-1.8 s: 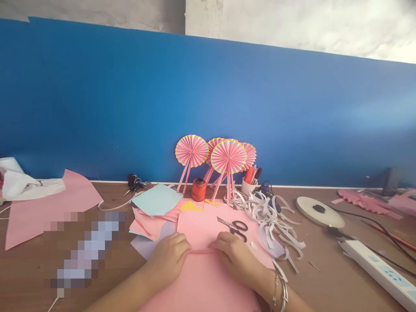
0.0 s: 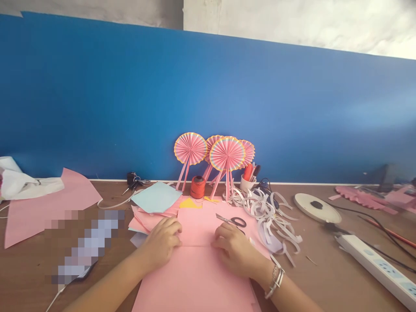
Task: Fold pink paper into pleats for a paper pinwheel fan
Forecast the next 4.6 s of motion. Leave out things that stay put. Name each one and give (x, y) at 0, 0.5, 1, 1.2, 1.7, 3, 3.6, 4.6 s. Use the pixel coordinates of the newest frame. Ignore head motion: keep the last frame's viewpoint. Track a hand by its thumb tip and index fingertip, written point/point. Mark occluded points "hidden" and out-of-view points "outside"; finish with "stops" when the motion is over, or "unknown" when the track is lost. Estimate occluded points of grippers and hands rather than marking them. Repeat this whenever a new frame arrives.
pink pleated paper with yellow and blue edges: (198, 228) (199, 220) (190, 214) (196, 221) (198, 230) (198, 230) (198, 229) (195, 226)
left hand: (170, 241)/(179, 253) (182, 236)/(187, 239) (177, 229)/(190, 218) (184, 240)/(201, 228) (182, 242)/(186, 252) (179, 236)/(182, 243) (176, 238)/(192, 237) (194, 238)/(199, 243)
right hand: (224, 248)/(217, 254) (220, 244)/(211, 239) (216, 261)/(204, 255) (212, 248)/(203, 245) (221, 244)/(218, 251) (222, 239)/(219, 246) (221, 240)/(209, 238) (217, 244)/(210, 246)

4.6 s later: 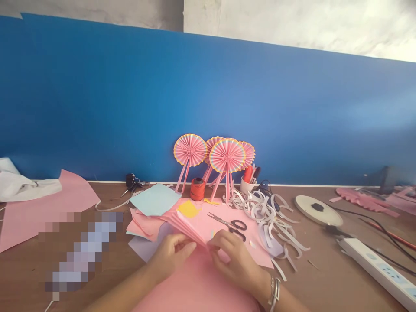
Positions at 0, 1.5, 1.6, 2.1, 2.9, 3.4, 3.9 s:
pink pleated paper with yellow and blue edges: (194, 229) (199, 236) stops
left hand: (193, 242)/(198, 247) (181, 248)/(185, 255) (181, 247)/(185, 255) (181, 244)/(187, 252) (179, 243)/(183, 248) (179, 238)/(183, 244) (182, 242)/(181, 250)
right hand: (217, 248)/(210, 249) (223, 248)/(217, 254) (224, 249)/(216, 253) (222, 246)/(215, 249) stops

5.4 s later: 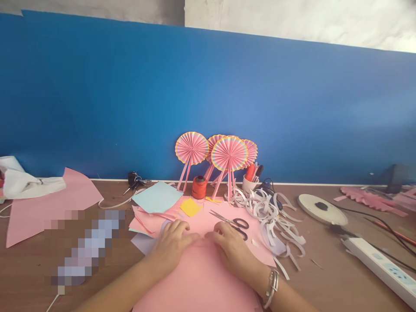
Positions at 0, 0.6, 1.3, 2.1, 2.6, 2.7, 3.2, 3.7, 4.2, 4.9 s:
pink pleated paper with yellow and blue edges: (199, 233) (198, 232) (184, 212) (197, 236) (198, 236) (198, 236) (198, 236) (198, 237) (198, 229) (188, 222)
left hand: (182, 240)/(197, 240) (169, 234)/(183, 239) (181, 229)/(185, 236) (183, 249)/(188, 258) (183, 238)/(187, 246) (183, 237)/(187, 246) (182, 238)/(187, 248) (182, 247)/(199, 249) (167, 233)/(178, 239) (194, 231)/(196, 233)
right hand: (221, 244)/(207, 241) (225, 245)/(218, 250) (218, 252)/(208, 242) (223, 249)/(215, 255) (222, 240)/(218, 246) (222, 240)/(218, 247) (223, 243)/(218, 248) (220, 248)/(207, 253) (226, 245)/(218, 247) (211, 256)/(204, 253)

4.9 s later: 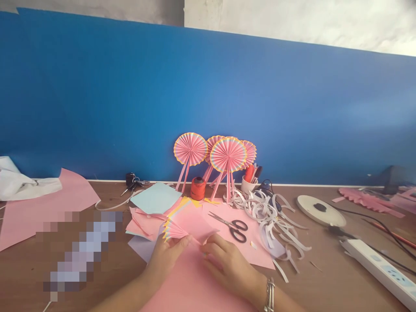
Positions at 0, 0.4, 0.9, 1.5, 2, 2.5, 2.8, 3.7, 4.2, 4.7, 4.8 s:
pink pleated paper with yellow and blue edges: (186, 224) (195, 232) (198, 243) (198, 241) (198, 240) (197, 240) (198, 240) (194, 224) (180, 215) (200, 240) (200, 242)
left hand: (192, 234)/(194, 235) (186, 239)/(194, 236) (174, 256)/(182, 262) (179, 241)/(185, 249) (179, 239)/(185, 248) (179, 239)/(184, 249) (177, 246)/(197, 245) (180, 236)/(186, 241) (180, 230)/(186, 231) (185, 244)/(195, 244) (182, 247)/(192, 249)
right hand: (210, 259)/(202, 256) (210, 256)/(201, 247) (218, 250)/(212, 259) (222, 245)/(214, 249) (221, 242)/(216, 246) (220, 242)/(216, 246) (220, 245)/(204, 244) (219, 238)/(213, 234) (213, 256)/(203, 249) (215, 242)/(209, 248) (216, 246)/(210, 252)

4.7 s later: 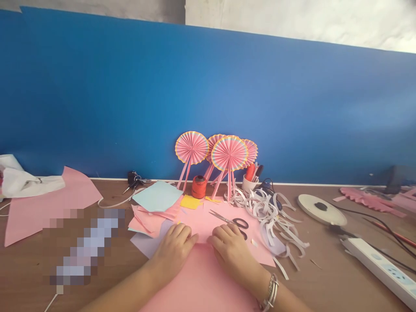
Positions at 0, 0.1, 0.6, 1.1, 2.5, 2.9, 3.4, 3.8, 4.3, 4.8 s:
pink pleated paper with yellow and blue edges: (202, 237) (202, 240) (201, 240) (201, 238) (196, 228) (193, 223) (198, 223) (201, 240) stops
left hand: (186, 241)/(196, 241) (183, 244)/(193, 246) (184, 240)/(192, 245) (183, 236)/(193, 239) (165, 232)/(178, 235) (195, 238)/(201, 234) (182, 230)/(190, 227) (183, 245)/(189, 251) (184, 237)/(190, 246) (183, 236)/(189, 241)
right hand: (216, 240)/(210, 245) (217, 243)/(211, 249) (219, 243)/(213, 249) (220, 237)/(217, 243) (222, 243)/(215, 246) (216, 243)/(211, 244) (215, 250)/(205, 243) (215, 244)/(210, 249) (220, 243)/(207, 242) (219, 238)/(214, 243)

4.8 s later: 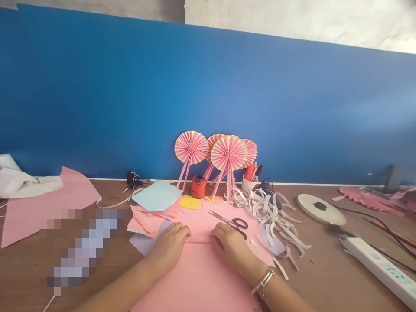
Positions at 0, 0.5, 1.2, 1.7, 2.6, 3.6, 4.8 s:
pink pleated paper with yellow and blue edges: (200, 238) (200, 237) (196, 225) (185, 230) (199, 245) (199, 244) (198, 241)
left hand: (182, 236)/(189, 241) (183, 238)/(197, 239) (165, 228)/(175, 233) (194, 231)/(199, 233) (177, 252)/(188, 255) (180, 243)/(187, 252) (178, 246)/(190, 251)
right hand: (218, 238)/(213, 243) (216, 239)/(205, 241) (220, 235)/(213, 236) (208, 254)/(199, 249) (215, 245)/(210, 252) (224, 245)/(210, 251) (215, 242)/(207, 247)

